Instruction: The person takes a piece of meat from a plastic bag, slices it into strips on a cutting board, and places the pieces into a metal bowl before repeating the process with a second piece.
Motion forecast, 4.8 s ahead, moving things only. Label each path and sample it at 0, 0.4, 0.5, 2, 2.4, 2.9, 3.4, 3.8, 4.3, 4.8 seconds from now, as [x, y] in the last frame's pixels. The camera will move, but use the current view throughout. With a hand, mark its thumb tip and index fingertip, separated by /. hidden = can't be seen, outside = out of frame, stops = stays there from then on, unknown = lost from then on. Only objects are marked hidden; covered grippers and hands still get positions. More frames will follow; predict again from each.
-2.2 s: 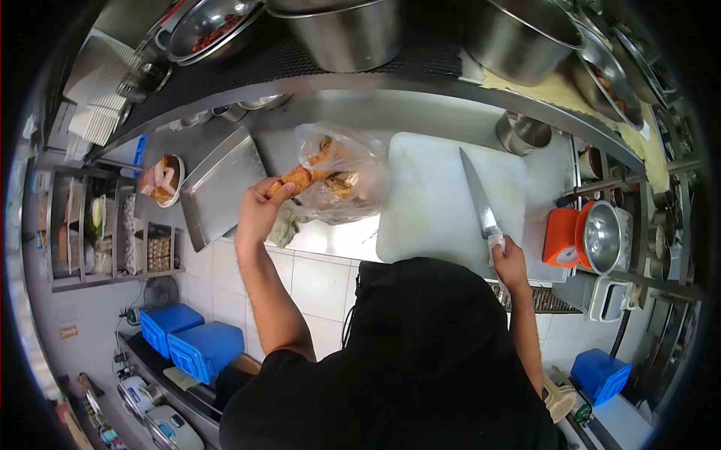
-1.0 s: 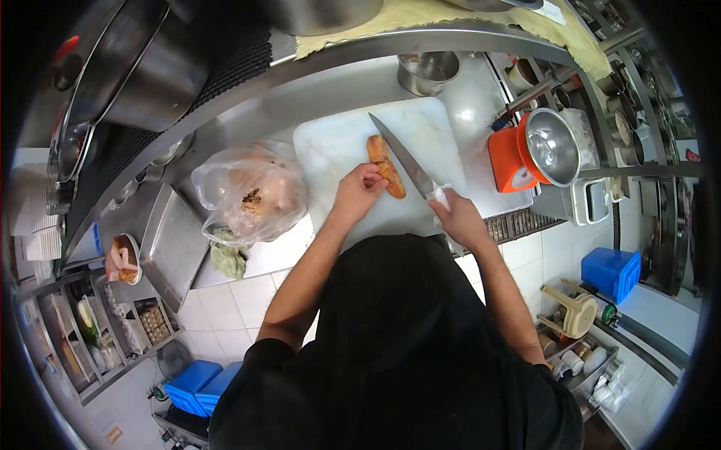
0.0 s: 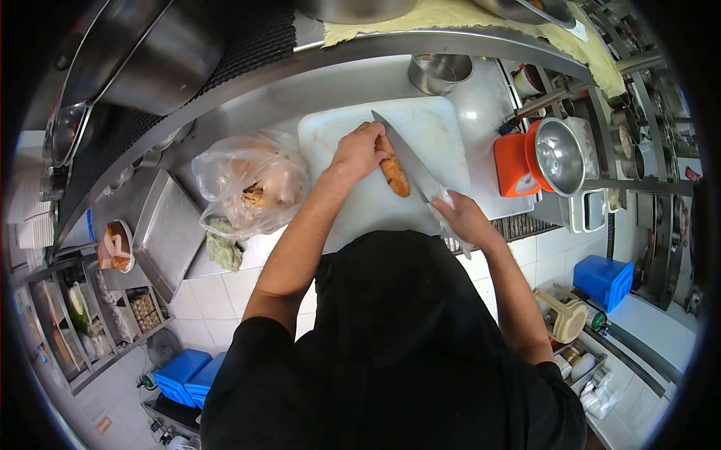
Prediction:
long kitchen knife with white handle: [419, 175] [412, 166] [411, 166] [409, 177] [402, 175] [400, 173] [401, 173] [403, 176] [411, 185] [414, 194]
left hand: [384, 156]/[380, 137] [381, 155]/[379, 137] [382, 157]/[380, 136] [383, 167]/[378, 142] [382, 164]/[373, 141] [383, 147]/[371, 144] [380, 141]/[371, 143] [379, 143]/[372, 145] [391, 157]/[372, 145] [394, 187]/[387, 174]
right hand: [435, 201]/[441, 202] [424, 194]/[430, 191] [423, 196]/[429, 192] [421, 212]/[431, 210] [411, 204]/[426, 201] [417, 206]/[431, 198] [425, 209]/[430, 203] [417, 211]/[431, 204] [421, 218]/[432, 213] [426, 225]/[440, 221]

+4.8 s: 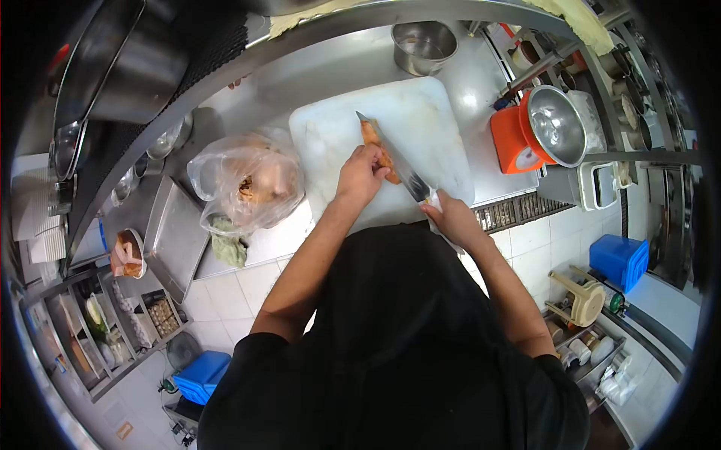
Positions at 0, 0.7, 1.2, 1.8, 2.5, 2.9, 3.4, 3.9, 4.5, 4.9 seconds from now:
long kitchen knife with white handle: [408, 175] [394, 161] [390, 160] [381, 159] [390, 161] [402, 174] [405, 179] [406, 177] [411, 189] [416, 191]
browned piece of meat: [379, 152] [377, 151] [380, 153] [377, 152] [382, 158] [380, 156] [383, 165] [377, 162] [379, 154] [397, 157]
left hand: [386, 170]/[378, 158] [384, 170]/[378, 157] [382, 147]/[364, 146] [367, 134]/[358, 141] [370, 130]/[359, 142] [384, 148]/[361, 138] [373, 143]/[357, 142] [359, 146]/[361, 147] [356, 145]/[364, 153] [368, 148]/[372, 155]
right hand: [423, 207]/[438, 202] [401, 192]/[416, 187] [400, 191]/[414, 184] [400, 192]/[412, 185] [408, 195]/[421, 185] [414, 206]/[425, 202] [423, 211]/[437, 206] [425, 212]/[441, 210] [436, 223]/[454, 218] [441, 229]/[461, 225]

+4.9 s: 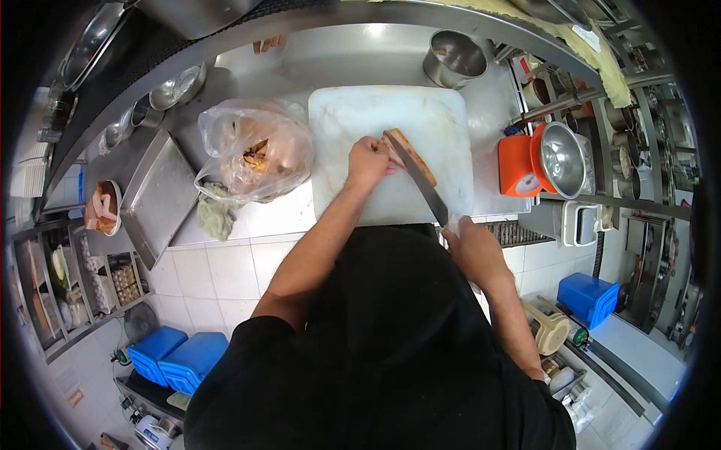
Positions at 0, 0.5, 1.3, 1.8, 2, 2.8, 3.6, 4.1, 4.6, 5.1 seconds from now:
long kitchen knife with white handle: [428, 192] [426, 184] [431, 196] [432, 200] [435, 204] [441, 199] [437, 195] [432, 199] [421, 209] [409, 206]
browned piece of meat: [410, 157] [414, 158] [406, 161] [406, 164] [405, 163] [401, 159] [396, 158] [385, 160] stops
pale strip of meat trimming: hidden hidden hidden hidden hidden hidden [368, 159] [350, 173] [352, 177] [354, 178]
left hand: [385, 142]/[386, 150] [386, 145]/[386, 152] [385, 147]/[382, 152] [384, 149]/[380, 153] [383, 149]/[379, 153] [383, 143]/[382, 146] [358, 156]/[357, 159] [337, 174]/[335, 180] [345, 182]/[338, 187] [345, 187]/[339, 190]
right hand: [447, 232]/[464, 232] [445, 217]/[460, 216] [458, 237]/[472, 239] [462, 244]/[474, 245] [462, 251]/[478, 254] [460, 236]/[480, 240] [454, 228]/[473, 230] [449, 232]/[468, 233] [447, 242]/[468, 244] [431, 245]/[450, 247]

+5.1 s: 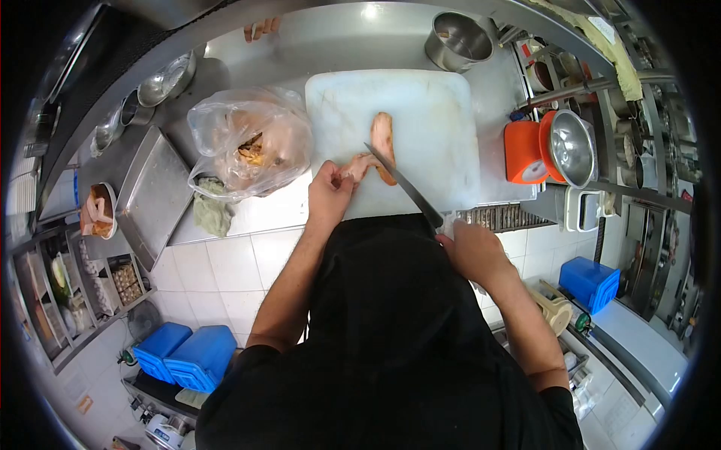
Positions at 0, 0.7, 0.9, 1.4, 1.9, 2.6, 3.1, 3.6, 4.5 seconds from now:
long kitchen knife with white handle: [416, 197] [400, 189] [411, 202] [421, 209] [423, 208] [448, 209] [441, 189] [441, 190] [423, 180]
browned piece of meat: [383, 146] [384, 147] [385, 151] [378, 150] [378, 150] [388, 159] [400, 148] [398, 150] [395, 152]
pale strip of meat trimming: [356, 168] [356, 167] [356, 168] [312, 184] [238, 145] hidden hidden hidden hidden
left hand: [347, 176]/[341, 180] [353, 177]/[346, 179] [344, 175]/[339, 177] [280, 199]/[271, 196] [234, 157]/[229, 158] [373, 144]/[394, 127] [398, 164]/[385, 145] [397, 162]/[392, 146] [389, 165]/[391, 145]
right hand: [439, 238]/[459, 238] [418, 226]/[437, 224] [431, 238]/[448, 236] [448, 248]/[464, 245] [448, 248]/[464, 245] [463, 251]/[474, 253] [456, 231]/[470, 231] [468, 238]/[483, 232] [446, 219]/[461, 214]

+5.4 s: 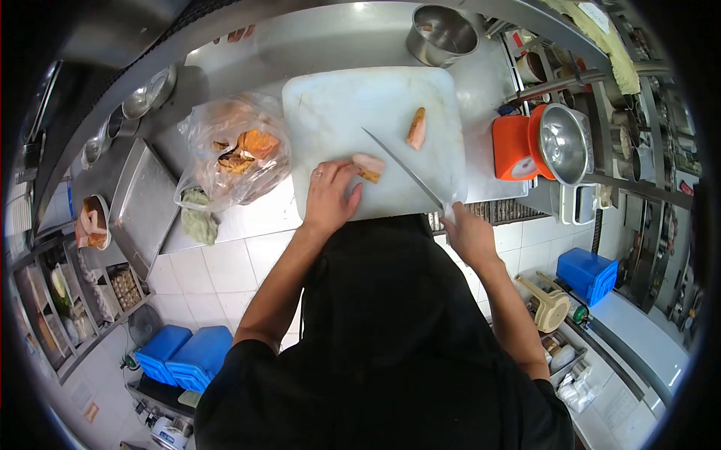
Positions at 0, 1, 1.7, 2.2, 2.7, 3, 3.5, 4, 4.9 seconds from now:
long kitchen knife with white handle: [418, 182] [417, 195] [419, 198] [402, 180] [416, 195] [399, 183] [409, 187] stops
left hand: [358, 185]/[356, 171] [360, 168]/[360, 153] [359, 166]/[361, 153] [358, 166]/[361, 153] [356, 165]/[358, 154] [351, 162]/[354, 151] [356, 165]/[355, 155] stops
right hand: [443, 220]/[457, 213] [446, 231]/[457, 224] [447, 234]/[460, 226] [427, 214]/[441, 205] [446, 231]/[460, 222] [426, 216]/[440, 206] [441, 220]/[453, 208] [438, 215]/[445, 205] [437, 215]/[452, 201]

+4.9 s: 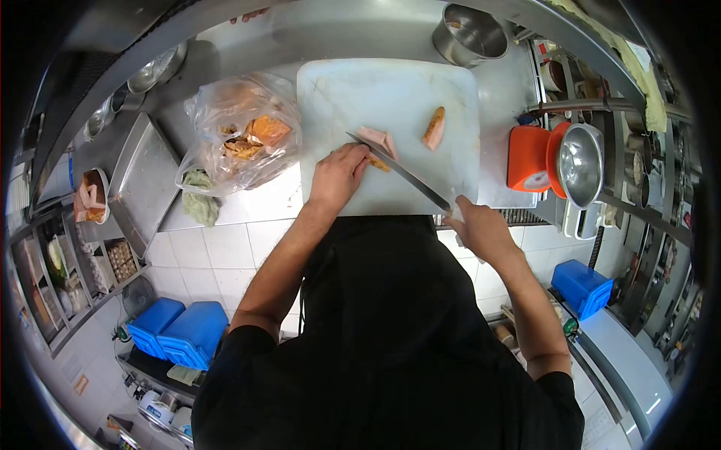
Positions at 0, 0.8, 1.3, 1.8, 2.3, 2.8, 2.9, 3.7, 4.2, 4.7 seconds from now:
long kitchen knife with white handle: [418, 184] [369, 147] [402, 140] [406, 166] [421, 162] [405, 156] [399, 153] [393, 153] [387, 148] [385, 149]
thin pink meat slices: [380, 139] [380, 139] [380, 139] [380, 139] [406, 129] [404, 135] stops
left hand: [366, 161]/[365, 151] [366, 162]/[365, 153] [365, 162]/[365, 145] [364, 171]/[370, 158] [378, 164]/[377, 150] [381, 150]/[374, 144] [381, 148]/[376, 142] [375, 155]/[373, 146] stops
right hand: [446, 221]/[462, 208] [399, 188]/[413, 172] [422, 184]/[443, 176] [422, 207]/[443, 203] [436, 200]/[454, 195] [424, 198]/[443, 193] [420, 195]/[439, 189] [415, 200]/[433, 190] [408, 194]/[428, 183] [403, 192]/[424, 182]

